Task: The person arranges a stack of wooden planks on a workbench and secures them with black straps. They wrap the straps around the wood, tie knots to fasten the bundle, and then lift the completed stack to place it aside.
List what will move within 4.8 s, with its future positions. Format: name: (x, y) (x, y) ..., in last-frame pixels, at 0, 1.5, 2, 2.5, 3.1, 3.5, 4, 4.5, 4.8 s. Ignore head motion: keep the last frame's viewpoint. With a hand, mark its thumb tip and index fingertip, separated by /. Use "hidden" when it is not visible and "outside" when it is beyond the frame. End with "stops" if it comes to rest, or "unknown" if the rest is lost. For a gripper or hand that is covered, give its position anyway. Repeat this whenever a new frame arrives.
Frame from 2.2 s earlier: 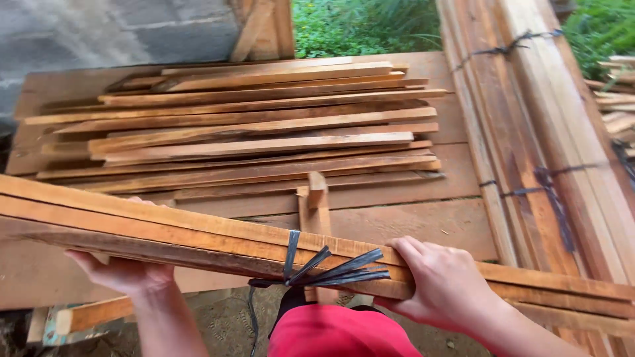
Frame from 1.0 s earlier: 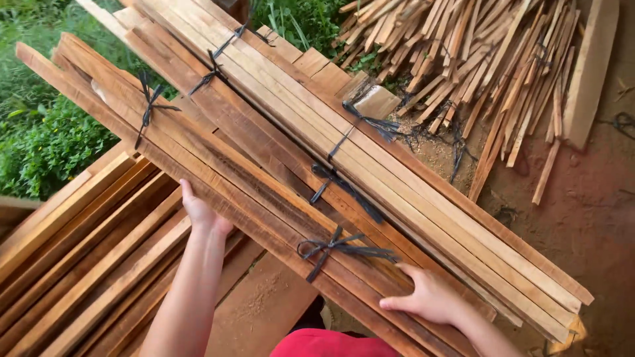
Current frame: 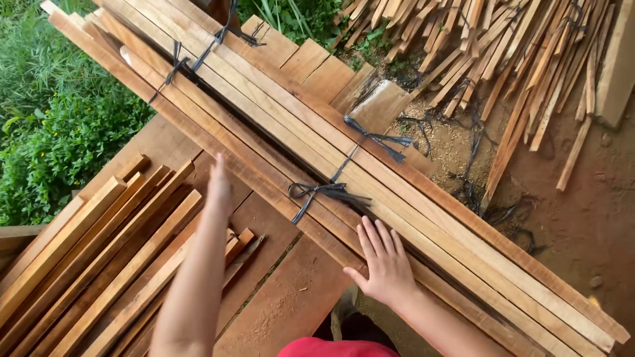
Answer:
strapped bundle of wooden planks: (293, 183) (295, 178) (296, 181) (296, 181) (300, 166) stops
left hand: (219, 154)/(215, 163) (267, 196)/(282, 182) (266, 193)/(282, 186) (278, 221)/(276, 212) (184, 312)/(176, 301) outside outside outside outside
right hand: (343, 269)/(360, 225) (326, 238)/(333, 194) (319, 237)/(329, 193) (315, 232)/(326, 192) (280, 264)/(278, 234) outside outside outside outside

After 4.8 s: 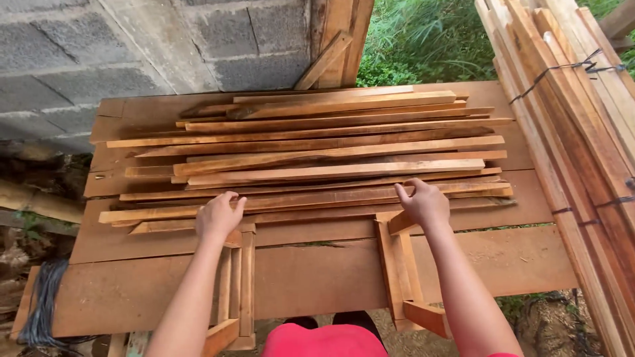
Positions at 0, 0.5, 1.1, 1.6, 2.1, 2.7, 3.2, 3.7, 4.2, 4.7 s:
long plank with pointed end: (313, 133) (313, 133) (313, 133) (313, 133) (313, 148) (310, 158) (302, 176) (306, 193) (304, 214) (304, 214)
reddish plank with dark tapered ends: (316, 144) (316, 144) (316, 144) (316, 144) (315, 154) (313, 149) (314, 164) (309, 182) stops
wide orange plank with dark streak: (337, 155) (337, 155) (337, 155) (337, 155) (337, 155) (337, 155) (331, 177) (333, 188) stops
left hand: (243, 201)/(237, 198) (242, 197)/(237, 196) (275, 176)/(261, 175) (285, 139)/(277, 129) (278, 153)/(274, 141) (287, 170)/(279, 155) (282, 183)/(278, 162) (282, 195)/(273, 177) (284, 142)/(278, 130) (287, 135)/(281, 125)
right hand: (397, 189)/(406, 187) (396, 188)/(406, 188) (358, 159)/(368, 155) (339, 134)/(344, 124) (342, 150)/(348, 138) (342, 158)/(346, 148) (343, 174)/(348, 155) (338, 195)/(339, 168) (341, 136)/(346, 117) (336, 131)/(345, 118)

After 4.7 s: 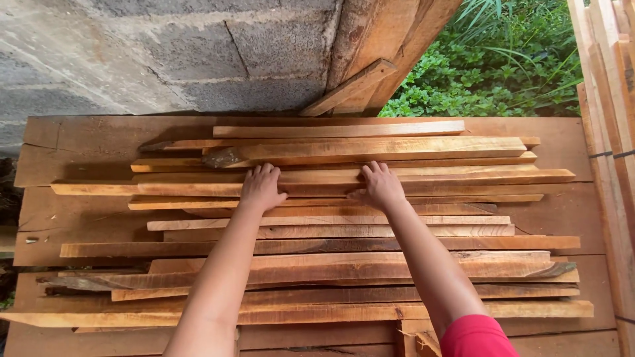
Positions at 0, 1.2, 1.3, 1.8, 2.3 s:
long narrow golden plank: (313, 188) (304, 217) (305, 230) (306, 250) (306, 250)
brown plank with tapered tip: (352, 178) (333, 226) (334, 235) (359, 261) (359, 261)
left hand: (284, 196)/(276, 176) (283, 240)/(280, 213) (284, 255)/(282, 228) (296, 225)/(285, 204) (296, 222)/(282, 200)
right hand: (351, 198)/(365, 176) (360, 230)/(362, 209) (365, 237)/(363, 217) (351, 223)/(359, 205) (351, 219)/(368, 196)

